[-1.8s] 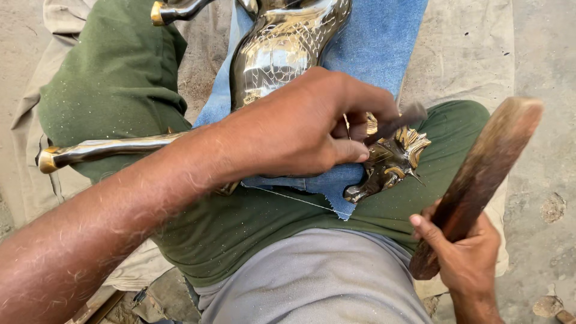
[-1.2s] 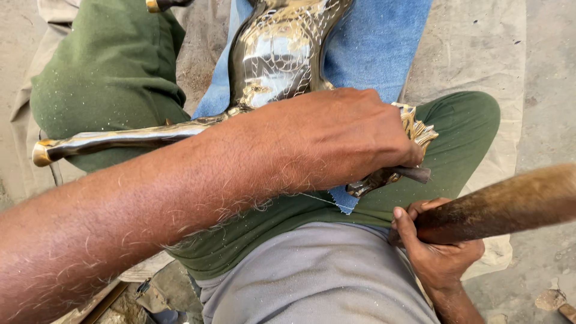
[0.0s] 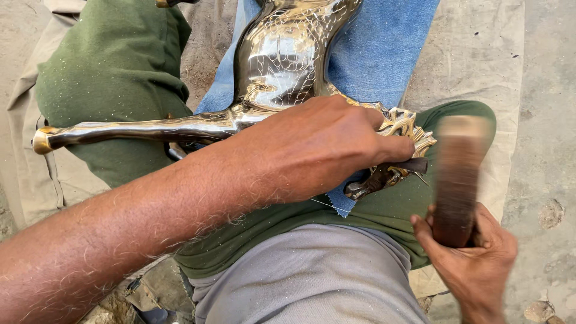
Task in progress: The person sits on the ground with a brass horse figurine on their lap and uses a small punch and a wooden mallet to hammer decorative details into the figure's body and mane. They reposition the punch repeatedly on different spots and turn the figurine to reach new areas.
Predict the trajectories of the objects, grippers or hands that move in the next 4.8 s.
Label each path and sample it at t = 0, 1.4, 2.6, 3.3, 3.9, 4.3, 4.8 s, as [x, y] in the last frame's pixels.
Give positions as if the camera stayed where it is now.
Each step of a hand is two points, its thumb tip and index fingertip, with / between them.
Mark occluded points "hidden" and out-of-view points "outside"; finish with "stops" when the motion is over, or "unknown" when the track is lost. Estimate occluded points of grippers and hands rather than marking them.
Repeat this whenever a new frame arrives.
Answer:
small metal punch: [405, 165] [361, 81] [376, 89] [392, 119] [402, 157] [397, 172] [385, 179]
wooden mallet stick: [457, 184] [510, 70] [533, 81] [524, 112] [498, 205] [495, 226] [455, 220]
left hand: [372, 160]/[408, 152] [351, 115]/[355, 75] [353, 126]/[372, 80] [345, 135]/[382, 109] [382, 150]/[388, 146] [377, 157]/[379, 163] [381, 167]/[374, 171]
right hand: [428, 216]/[444, 212] [492, 157]/[490, 157] [483, 154]/[495, 133] [472, 184]/[493, 160] [415, 232]/[436, 218] [409, 237]/[427, 231] [404, 240]/[420, 234]

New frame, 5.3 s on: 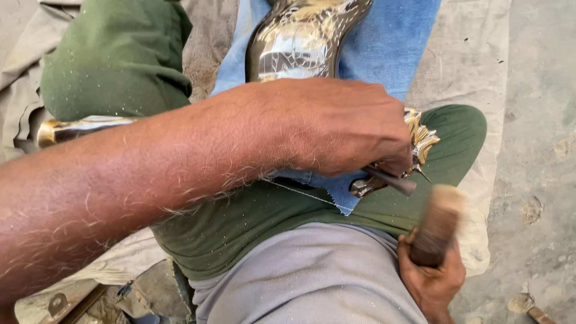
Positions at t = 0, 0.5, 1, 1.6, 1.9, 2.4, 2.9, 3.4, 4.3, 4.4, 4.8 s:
small metal punch: [390, 179] [391, 174] [390, 175] [383, 174] [418, 149] [358, 129] [391, 144] [441, 120] [382, 115] [381, 113] [371, 130]
wooden mallet stick: [437, 227] [429, 176] [463, 183] [420, 164] [486, 214] [482, 185] [486, 192] [495, 190] [486, 103] [542, 82] [490, 117]
left hand: [387, 175]/[374, 174] [388, 160]/[380, 163] [378, 152]/[375, 159] [386, 159]/[377, 159] [354, 173]/[412, 152] [340, 161]/[351, 126] [360, 157]/[403, 133] [404, 142]/[452, 107] [382, 139]/[384, 94] [381, 139]/[382, 95] [380, 141]/[371, 110]
right hand: [410, 236]/[425, 232] [380, 207]/[397, 206] [380, 198]/[396, 198] [371, 204]/[385, 203] [427, 202]/[448, 203] [411, 194]/[432, 187] [414, 215]/[439, 201] [448, 200]/[467, 189] [523, 178]/[523, 161] [527, 165]/[535, 161] outside/[567, 92]

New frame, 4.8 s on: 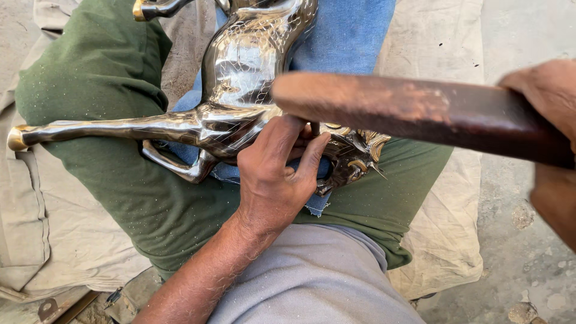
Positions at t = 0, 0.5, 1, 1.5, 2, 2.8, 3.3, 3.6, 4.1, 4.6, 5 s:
small metal punch: [315, 129] [305, 122] [331, 118] [385, 125] [404, 153] [342, 116] [320, 117] [326, 119] [373, 115] [400, 144] [383, 123]
wooden mallet stick: [428, 112] [561, 54] [435, 104] [466, 152] [465, 215] [463, 104] [573, 152] [425, 76] [460, 127] [474, 178] [494, 216]
left hand: [325, 139]/[312, 109] [326, 134]/[305, 108] [336, 135]/[333, 99] [352, 145]/[383, 117] [375, 152]/[410, 142] [339, 139]/[338, 103] [337, 134]/[319, 107] [339, 135]/[324, 103] [355, 141]/[370, 105] [366, 144]/[396, 136] [363, 150]/[388, 111]
right hand: [506, 112]/[494, 84] [512, 100]/[520, 80] [505, 113]/[504, 95] [474, 198]/[488, 191] [398, 228]/[416, 226] [516, 158]/[522, 157] [530, 108]/[532, 87] [500, 111]/[496, 72] [491, 174]/[498, 161] [430, 212]/[449, 202] [437, 216]/[469, 204]

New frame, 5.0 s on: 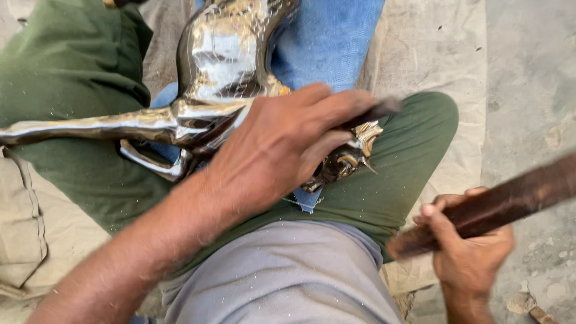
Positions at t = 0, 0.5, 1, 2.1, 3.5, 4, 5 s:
small metal punch: [369, 114] [334, 107] [314, 103] [395, 140] [324, 105] [346, 100] [395, 170]
wooden mallet stick: [491, 209] [552, 94] outside [506, 177] hidden [562, 54] [435, 200]
left hand: [349, 144]/[373, 101] [330, 134]/[326, 96] [329, 128]/[312, 94] [357, 142]/[395, 132] [335, 128]/[321, 94] [342, 129]/[339, 90] [378, 157]/[400, 158]
right hand: [432, 209]/[465, 196] [503, 174]/[511, 141] [553, 126]/[547, 129] [439, 199]/[461, 199] [550, 128]/[565, 135] [520, 112]/[523, 87] [413, 222]/[430, 216]

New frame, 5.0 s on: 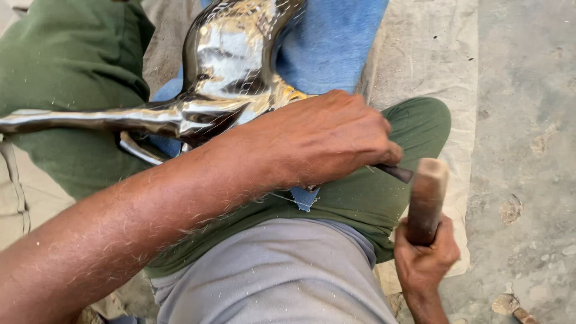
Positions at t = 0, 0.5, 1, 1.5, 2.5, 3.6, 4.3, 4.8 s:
small metal punch: [392, 171] [364, 103] [385, 124] [400, 157] [391, 167] [387, 168] [380, 154] [377, 151]
wooden mallet stick: [427, 202] [509, 204] [466, 157] [441, 216] [471, 202] [441, 190] [430, 183] [452, 197]
left hand: [377, 158]/[398, 159] [357, 133]/[363, 97] [359, 141]/[389, 115] [374, 150]/[405, 148] [381, 151]/[392, 162] [379, 154]/[377, 155] [374, 142]/[373, 152] [367, 140]/[373, 145]
right hand: [406, 224]/[422, 218] [475, 208]/[513, 184] [460, 211]/[480, 197] [392, 239]/[408, 230] [376, 216]/[396, 216] [372, 216]/[386, 213] [371, 214]/[387, 211] [383, 221]/[397, 217]

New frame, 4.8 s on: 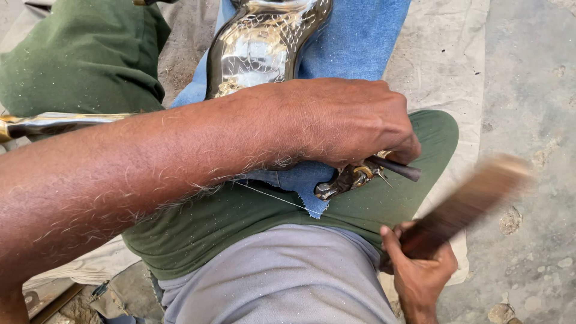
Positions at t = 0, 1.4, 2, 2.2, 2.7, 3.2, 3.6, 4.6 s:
small metal punch: [394, 167] [384, 161] [381, 158] [380, 158] [376, 161] [375, 160] [372, 163] [360, 183]
wooden mallet stick: [459, 212] [483, 225] [453, 207] [431, 204] [479, 216] [484, 224] [480, 226] [450, 208]
left hand: [385, 156]/[390, 160] [365, 144]/[388, 147] [366, 144]/[381, 150] [366, 147]/[372, 151] [353, 145]/[371, 152] [355, 146]/[368, 153] [348, 148]/[362, 154] [341, 163]/[341, 166]
right hand: [390, 232]/[404, 228] [400, 236]/[416, 231] [397, 237]/[412, 233] [390, 238]/[402, 236] [401, 235]/[415, 234] [396, 239]/[411, 235] [391, 235]/[402, 232] [371, 211]/[379, 215]

